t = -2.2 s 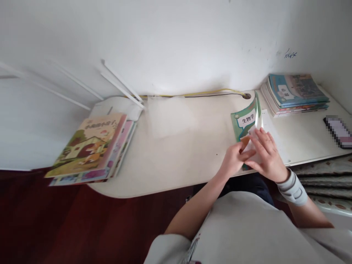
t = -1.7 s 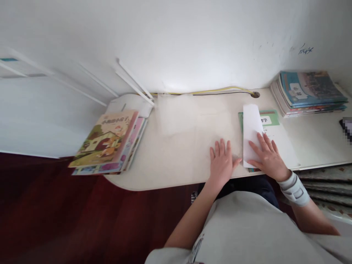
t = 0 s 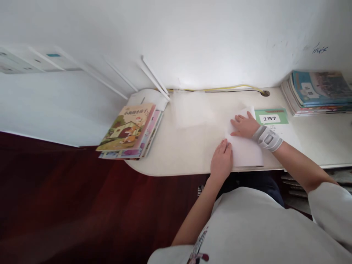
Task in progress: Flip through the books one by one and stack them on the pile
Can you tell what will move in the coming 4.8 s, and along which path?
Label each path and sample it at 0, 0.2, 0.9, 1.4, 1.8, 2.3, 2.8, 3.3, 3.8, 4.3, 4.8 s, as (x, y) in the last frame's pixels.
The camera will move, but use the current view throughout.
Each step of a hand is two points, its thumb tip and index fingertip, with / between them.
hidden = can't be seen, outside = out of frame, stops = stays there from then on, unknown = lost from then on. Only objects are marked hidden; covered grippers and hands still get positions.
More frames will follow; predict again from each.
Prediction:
green biology textbook with monkey cover: (261, 139) (261, 139) (260, 139) (259, 139) (258, 139) (259, 137) (256, 138) (255, 139) (254, 139) (254, 139) (263, 137)
left hand: (230, 151)/(232, 143) (234, 151)/(232, 142) (229, 153)/(233, 142) (229, 152)/(233, 142) (229, 153)/(232, 141) (255, 164)/(261, 155) (244, 166)/(252, 156) (238, 167)/(245, 156) (239, 168)/(243, 157) (214, 146)/(204, 128) (231, 149)/(219, 125)
right hand: (232, 131)/(232, 118) (231, 135)/(232, 120) (229, 135)/(232, 121) (231, 139)/(231, 125) (231, 139)/(230, 124) (245, 103)/(246, 98) (237, 120)/(237, 106) (237, 121)/(236, 108) (231, 125)/(233, 111) (232, 127)/(236, 115) (244, 166)/(244, 144)

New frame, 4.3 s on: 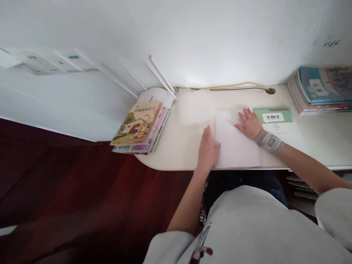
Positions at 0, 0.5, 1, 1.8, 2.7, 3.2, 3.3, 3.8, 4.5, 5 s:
green biology textbook with monkey cover: (257, 138) (266, 135) (293, 141) (253, 143) (257, 140) stops
left hand: (217, 143)/(208, 126) (232, 146)/(221, 123) (260, 126)/(254, 109) (226, 125)/(225, 122) (230, 115)/(231, 115) (230, 120)/(231, 122) (229, 119)/(231, 123) (228, 118)/(229, 116) (267, 150)/(265, 135) (242, 128)/(236, 118)
right hand: (235, 125)/(239, 113) (246, 164)/(246, 142) (310, 162)/(309, 154) (275, 130)/(278, 116) (283, 109)/(281, 109) (275, 118)/(275, 120) (275, 118)/(274, 119) (275, 116)/(274, 118) (277, 118)/(277, 120) (275, 117)/(273, 118)

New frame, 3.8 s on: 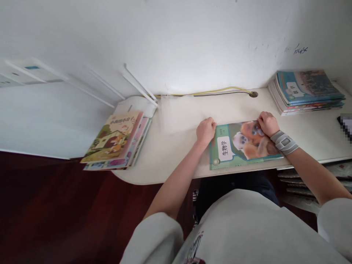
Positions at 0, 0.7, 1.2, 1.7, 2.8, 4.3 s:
left hand: (213, 124)/(215, 122) (253, 153)/(250, 137) (228, 133)/(222, 123) (239, 133)/(236, 125) (217, 131)/(208, 126) (212, 127)/(210, 126)
right hand: (259, 119)/(258, 120) (261, 121)/(261, 122) (259, 119)/(258, 120) (261, 118)/(257, 112) (249, 129)/(253, 120) (261, 120)/(265, 124)

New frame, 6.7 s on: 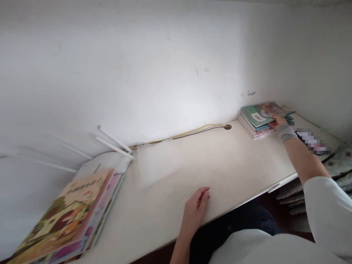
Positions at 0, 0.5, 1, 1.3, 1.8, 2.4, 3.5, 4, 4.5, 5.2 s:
yellow picture book with house cover: (65, 216) (65, 216) (65, 216) (65, 216) (65, 216) (65, 216) (65, 216) (71, 217) (129, 168) (195, 177)
clear plastic book cover: (158, 161) (158, 161) (158, 161) (158, 161) (159, 164) (209, 134) (214, 170) (217, 172) stops
left hand: (206, 193)/(208, 191) (207, 194)/(210, 191) (186, 180)/(190, 176) (180, 171)/(177, 167) (179, 175)/(180, 175) (208, 165)/(208, 167) (197, 200)/(195, 188) (106, 205)/(87, 205) (105, 189)/(93, 175) (184, 186)/(173, 178)
right hand: (270, 115)/(271, 114) (253, 126)/(255, 119) (240, 142)/(239, 131) (231, 159)/(229, 151) (231, 159)/(229, 151) (212, 172)/(214, 151) (236, 178)/(232, 169) stops

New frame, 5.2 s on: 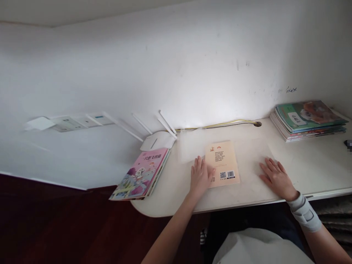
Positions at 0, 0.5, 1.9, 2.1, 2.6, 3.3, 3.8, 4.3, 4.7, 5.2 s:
yellow picture book with house cover: (222, 164) (221, 163) (221, 164) (229, 161) (233, 161) (235, 166) stops
clear plastic book cover: (242, 161) (242, 161) (242, 161) (242, 161) (242, 161) (264, 155) stops
left hand: (212, 169)/(204, 160) (210, 167)/(207, 162) (236, 172)/(221, 153) (245, 170)/(255, 157) (258, 172)/(259, 165) (262, 177)/(264, 169) (263, 175)/(263, 166) (262, 179)/(267, 169) (256, 177)/(258, 168) (257, 175)/(260, 169)
right hand: (262, 174)/(260, 165) (262, 175)/(261, 165) (237, 179)/(234, 169) (258, 170)/(258, 159) (270, 170)/(265, 162) stops

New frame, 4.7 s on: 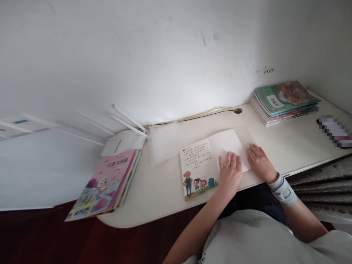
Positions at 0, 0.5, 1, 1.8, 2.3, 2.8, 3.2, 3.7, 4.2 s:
yellow picture book with house cover: (212, 161) (214, 161) (219, 155) (219, 157) (221, 154) (223, 153) stops
left hand: (237, 167)/(239, 157) (238, 166)/(241, 159) (241, 165)/(244, 156) (233, 169)/(241, 159) (234, 167)/(243, 159) (232, 168)/(237, 155) (237, 170)/(240, 158) (192, 164)/(185, 155) unknown
right hand: (249, 157)/(247, 149) (250, 157)/(247, 150) (249, 157)/(247, 150) (248, 159)/(245, 151) (246, 158)/(252, 146) (245, 159)/(252, 146) (246, 160)/(247, 148) (234, 163)/(233, 150) (228, 174)/(225, 155)

